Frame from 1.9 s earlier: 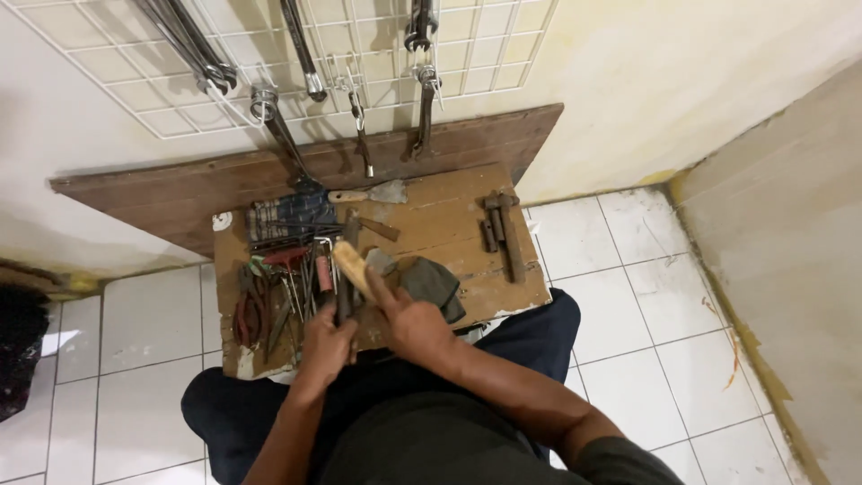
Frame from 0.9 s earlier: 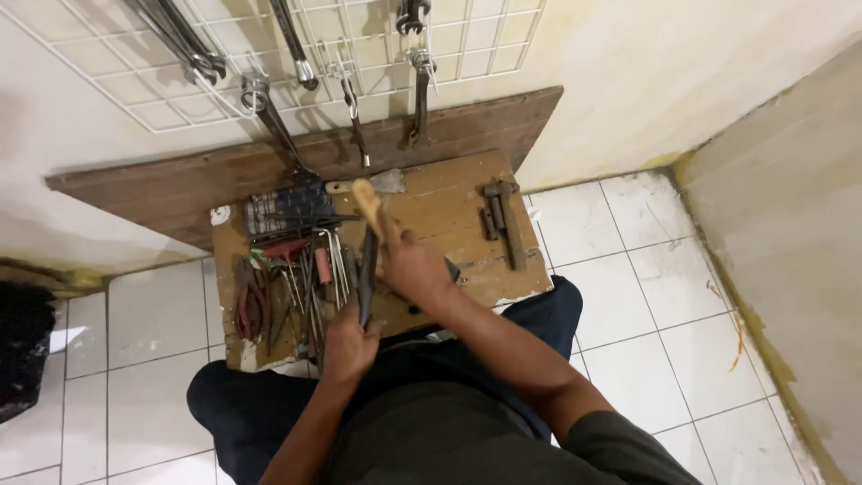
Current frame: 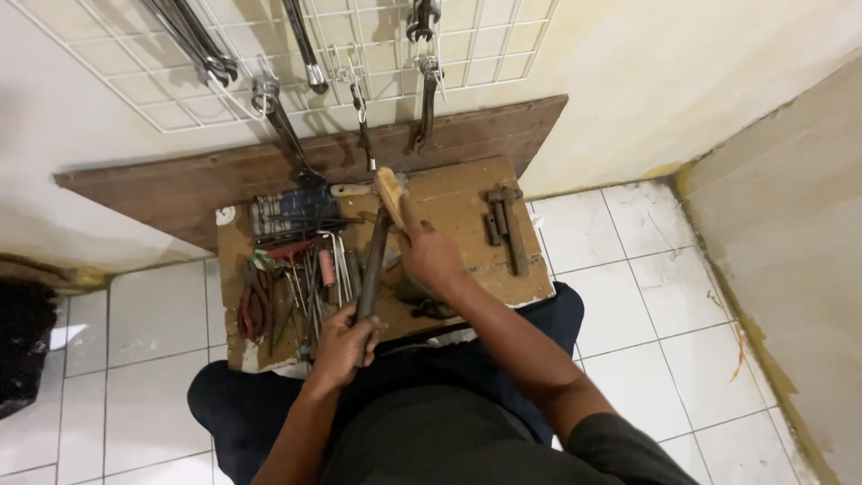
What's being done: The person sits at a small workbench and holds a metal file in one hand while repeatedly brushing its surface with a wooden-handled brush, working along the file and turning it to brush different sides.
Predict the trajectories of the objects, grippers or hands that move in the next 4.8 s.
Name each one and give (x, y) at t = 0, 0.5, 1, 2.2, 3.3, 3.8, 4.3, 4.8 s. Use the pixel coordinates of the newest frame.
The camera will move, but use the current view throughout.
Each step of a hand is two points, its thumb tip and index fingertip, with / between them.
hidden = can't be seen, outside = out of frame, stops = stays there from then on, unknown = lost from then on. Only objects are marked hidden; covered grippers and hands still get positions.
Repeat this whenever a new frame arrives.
dark metal file: (372, 273) (367, 275) (352, 282) (363, 273) (357, 274) (363, 273) (365, 270) (352, 272)
wooden-handled brush: (396, 207) (395, 218) (382, 245) (378, 219) (365, 249) (375, 222) (390, 202) (379, 232)
left hand: (375, 320)/(377, 310) (370, 321)/(371, 311) (357, 313)/(357, 309) (370, 324)/(356, 301) (371, 320)/(360, 306) (371, 318)/(358, 303) (370, 316)/(371, 306) (359, 306)/(359, 297)
right hand: (398, 238)/(406, 198) (393, 253)/(397, 229) (395, 285)/(390, 239) (391, 262)/(388, 240) (391, 284)/(377, 244) (383, 262)/(385, 232) (395, 236)/(395, 193) (397, 269)/(390, 226)

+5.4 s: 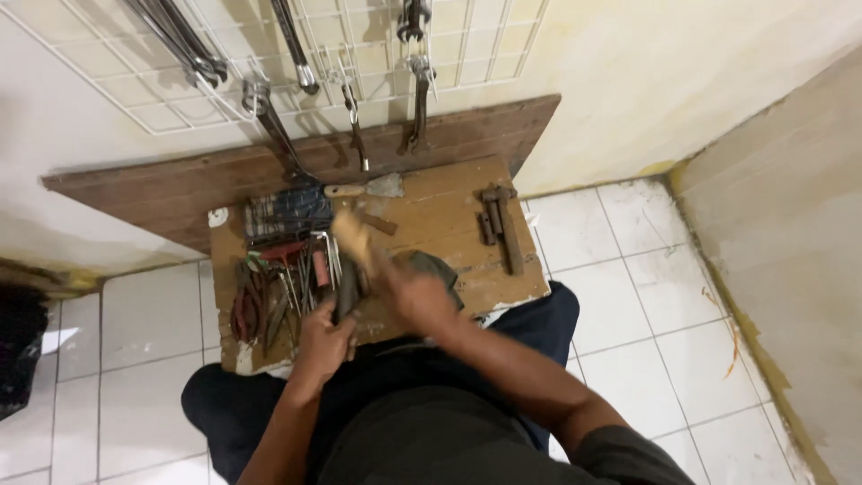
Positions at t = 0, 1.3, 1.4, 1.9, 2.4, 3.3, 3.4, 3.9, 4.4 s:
dark metal file: (347, 278) (348, 289) (354, 285) (349, 283) (346, 277) (351, 285) (356, 288) (366, 297) (352, 280)
wooden-handled brush: (364, 249) (372, 259) (386, 224) (372, 245) (384, 234) (439, 228) (438, 237) (418, 276) (397, 299)
left hand: (354, 315)/(354, 304) (356, 321)/(355, 318) (364, 322)/(363, 318) (361, 319)/(359, 315) (358, 303)/(358, 301) (357, 339)/(347, 334) (346, 338)/(338, 309) (309, 302)/(315, 282) (315, 229)/(328, 214)
right hand: (384, 288)/(374, 255) (388, 301)/(388, 263) (392, 259)/(395, 220) (388, 280)/(383, 239) (391, 271)/(393, 230) (438, 228)/(444, 216) (438, 232)/(440, 226) (437, 269)/(413, 279) (411, 319)/(390, 293)

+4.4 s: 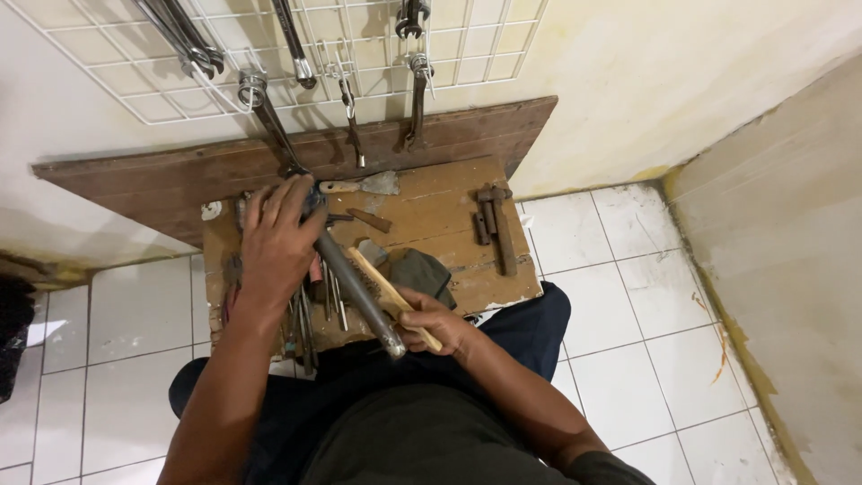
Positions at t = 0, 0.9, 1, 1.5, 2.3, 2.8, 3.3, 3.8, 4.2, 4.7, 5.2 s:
dark metal file: (346, 273) (358, 267) (358, 265) (367, 260) (371, 260) (373, 248) (352, 248) (370, 262) (370, 259) (353, 258) (365, 264)
wooden-handled brush: (391, 295) (395, 310) (396, 310) (400, 301) (433, 285) (431, 284) (413, 270) (387, 232) (395, 219) (376, 255) (385, 238)
left hand: (312, 220)/(326, 205) (345, 198)/(353, 190) (345, 202)/(354, 192) (350, 215)/(361, 204) (376, 214)/(380, 208) (383, 288)/(374, 298) (372, 282)/(365, 282) (376, 306)/(357, 292) (373, 312)/(362, 305) (359, 302)/(349, 296) (371, 311)/(355, 296)
right hand: (403, 315)/(384, 288) (390, 327)/(381, 297) (389, 331)/(384, 299) (392, 308)/(401, 295) (424, 307)/(438, 275) (422, 301)/(436, 272) (417, 296)/(418, 260) (397, 268)/(389, 228) (398, 258)/(400, 224) (381, 287)/(376, 248) (389, 279)/(381, 246)

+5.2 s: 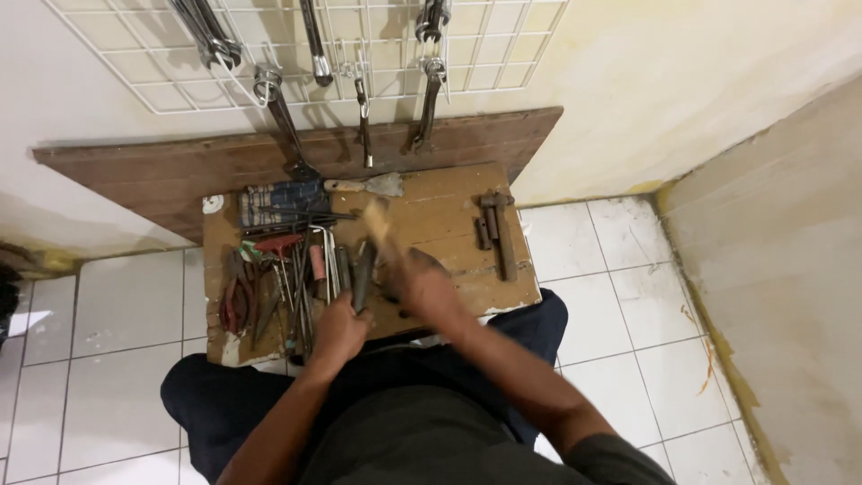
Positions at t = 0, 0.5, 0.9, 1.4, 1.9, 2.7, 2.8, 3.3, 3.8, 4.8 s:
dark metal file: (364, 267) (353, 257) (356, 260) (351, 260) (357, 264) (345, 256) (355, 268) (369, 275) (371, 272) (344, 251)
wooden-handled brush: (387, 241) (369, 280) (375, 265) (361, 279) (368, 258) (365, 279) (377, 247) (389, 215) (402, 204) (366, 221)
left hand: (369, 314)/(353, 299) (358, 310)/(347, 304) (358, 309)/(347, 303) (352, 310)/(334, 293) (357, 317)/(346, 305) (349, 306)/(332, 292) (360, 315)/(344, 302) (370, 326)/(357, 318) (372, 325)/(359, 313) (351, 291)/(348, 288)
right hand: (390, 283)/(382, 249) (378, 315)/(373, 274) (393, 300)/(376, 258) (375, 317)/(366, 276) (385, 303)/(380, 266) (376, 317)/(369, 273) (388, 287)/(391, 270) (396, 262)/(398, 246) (401, 237)/(406, 210) (382, 256)/(373, 216)

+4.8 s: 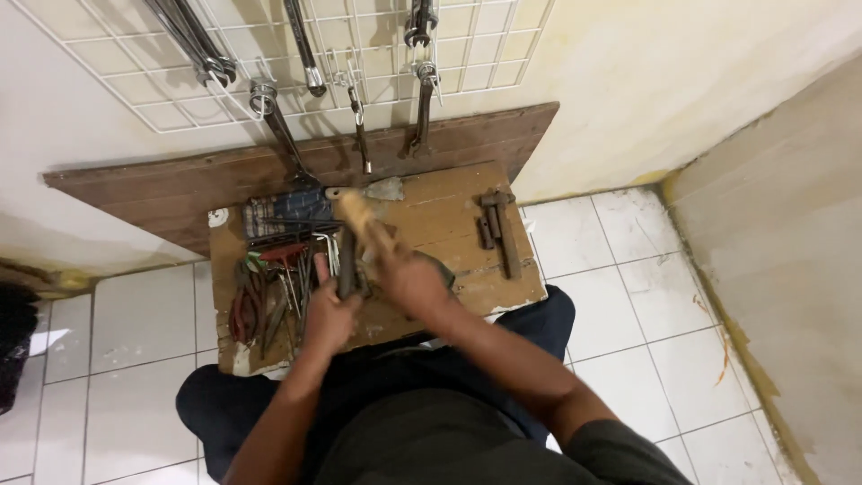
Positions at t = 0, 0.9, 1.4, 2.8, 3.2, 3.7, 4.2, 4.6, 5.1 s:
dark metal file: (347, 259) (350, 256) (349, 241) (354, 250) (347, 254) (351, 260) (358, 259) (347, 261) (357, 256)
wooden-handled brush: (366, 228) (362, 253) (355, 270) (362, 252) (357, 273) (363, 243) (374, 212) (361, 244) (373, 200)
left hand: (356, 298)/(353, 295) (353, 304)/(351, 300) (354, 299)/(347, 298) (349, 306)/(347, 303) (352, 311)/(346, 307) (355, 317)/(338, 302) (361, 318)/(349, 307) (351, 315)/(344, 307) (363, 312)/(356, 303)
right hand: (384, 262)/(373, 223) (383, 287)/(370, 251) (372, 307)/(360, 263) (382, 297)/(365, 262) (371, 312)/(356, 271) (381, 287)/(370, 265) (388, 255)/(379, 207) (376, 290)/(364, 258) (385, 244)/(380, 199)

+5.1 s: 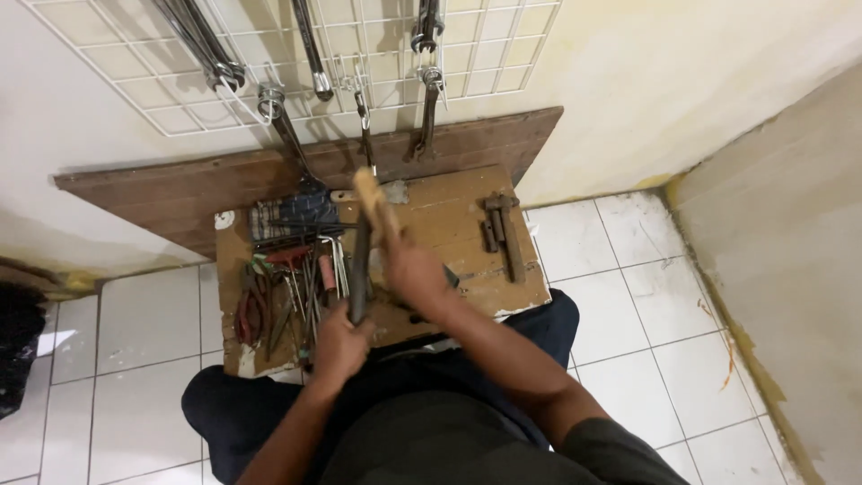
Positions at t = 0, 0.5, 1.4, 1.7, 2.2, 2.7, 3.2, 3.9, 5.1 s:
dark metal file: (360, 263) (366, 265) (362, 267) (341, 257) (344, 270) (349, 270) (357, 265) (346, 257) (359, 279)
wooden-handled brush: (376, 207) (386, 198) (381, 204) (351, 287) (359, 267) (366, 236) (373, 214) (363, 240) (382, 249)
left hand: (365, 318)/(358, 309) (368, 323)/(361, 315) (368, 328)/(361, 318) (344, 311)/(337, 307) (348, 314)/(341, 303) (356, 316)/(348, 306) (364, 318)/(354, 306) (356, 310)/(349, 300) (371, 327)/(369, 321)
right hand: (387, 251)/(383, 206) (388, 236)/(394, 190) (385, 241)/(385, 196) (367, 326)/(351, 283) (382, 310)/(367, 264) (377, 284)/(374, 238) (384, 258)/(378, 214) (376, 281)/(368, 240) (390, 287)/(385, 245)

